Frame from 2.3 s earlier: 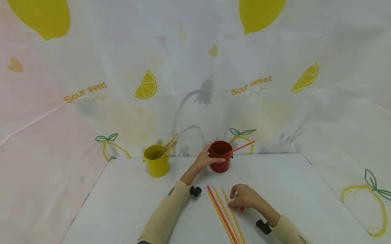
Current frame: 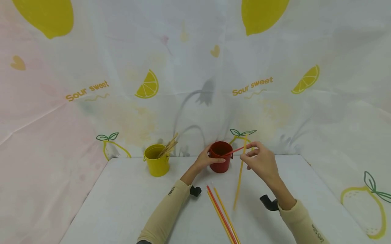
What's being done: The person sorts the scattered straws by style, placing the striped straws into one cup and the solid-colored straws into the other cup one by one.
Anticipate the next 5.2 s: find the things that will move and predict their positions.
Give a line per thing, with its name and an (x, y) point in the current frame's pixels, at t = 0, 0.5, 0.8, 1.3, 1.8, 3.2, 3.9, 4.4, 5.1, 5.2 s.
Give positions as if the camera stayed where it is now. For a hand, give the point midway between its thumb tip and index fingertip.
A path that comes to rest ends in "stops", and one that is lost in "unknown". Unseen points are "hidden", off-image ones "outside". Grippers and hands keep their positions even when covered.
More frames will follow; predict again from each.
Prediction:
yellow straw: (240, 175) (245, 150) (246, 144) (249, 138) (244, 144) (238, 148) stops
right hand: (241, 152) (251, 140) (255, 137) (258, 134) (253, 139) (240, 148) (236, 153) (227, 165) (220, 182) (219, 185)

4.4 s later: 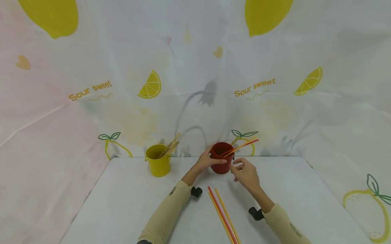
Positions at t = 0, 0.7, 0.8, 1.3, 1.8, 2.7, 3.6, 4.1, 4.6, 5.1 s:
yellow straw: (229, 216) (229, 216) (229, 216) (228, 217) (230, 217) (240, 213) (243, 187) (242, 161) (247, 145) (252, 133)
right hand: (228, 166) (221, 182) (220, 186) (218, 200) (219, 203) (225, 195) (238, 162) (245, 142) (252, 132) (261, 123)

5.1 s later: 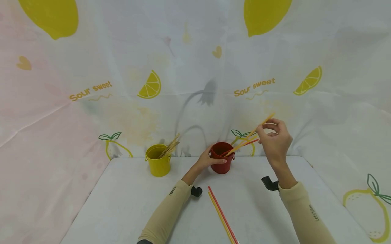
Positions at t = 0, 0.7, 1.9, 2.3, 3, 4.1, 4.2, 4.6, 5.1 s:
yellow straw: (252, 133) (247, 137) (240, 148) stops
right hand: (261, 123) (253, 130) (239, 148) (239, 151) (230, 164) (219, 195) (218, 199) (216, 206) (215, 209)

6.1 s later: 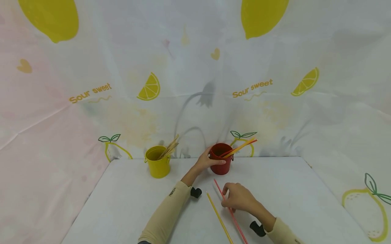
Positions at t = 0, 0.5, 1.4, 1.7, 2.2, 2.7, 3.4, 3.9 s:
red straw: (231, 211) (237, 199) (240, 155) (244, 145) (251, 140) (244, 144) (236, 148) (237, 148)
right hand: (220, 202) (226, 184) (241, 146) (247, 139) (255, 137) (245, 142) (235, 149) (234, 150)

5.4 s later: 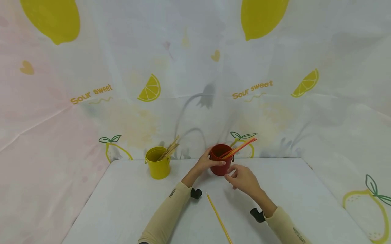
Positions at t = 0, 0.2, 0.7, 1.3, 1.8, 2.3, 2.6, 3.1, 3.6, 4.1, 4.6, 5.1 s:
yellow straw: (219, 220) (219, 220) (219, 220) (220, 220) (221, 220) (225, 220) (228, 215) (231, 201) (232, 169) (242, 145) (250, 137) (246, 143)
right hand: (223, 177) (221, 184) (216, 204) (212, 213) (213, 215) (216, 213) (218, 206) (221, 186) (233, 157) (250, 138) (257, 134) (251, 138)

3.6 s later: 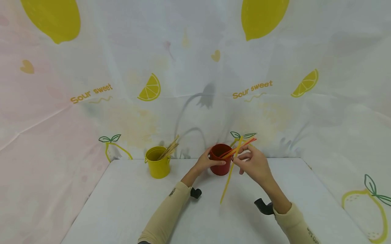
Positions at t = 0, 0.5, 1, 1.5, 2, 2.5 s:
yellow straw: (232, 169) (242, 145) (250, 137) (246, 143) (240, 147) (238, 148)
right hand: (233, 157) (250, 138) (257, 134) (251, 138) (241, 146) (236, 151)

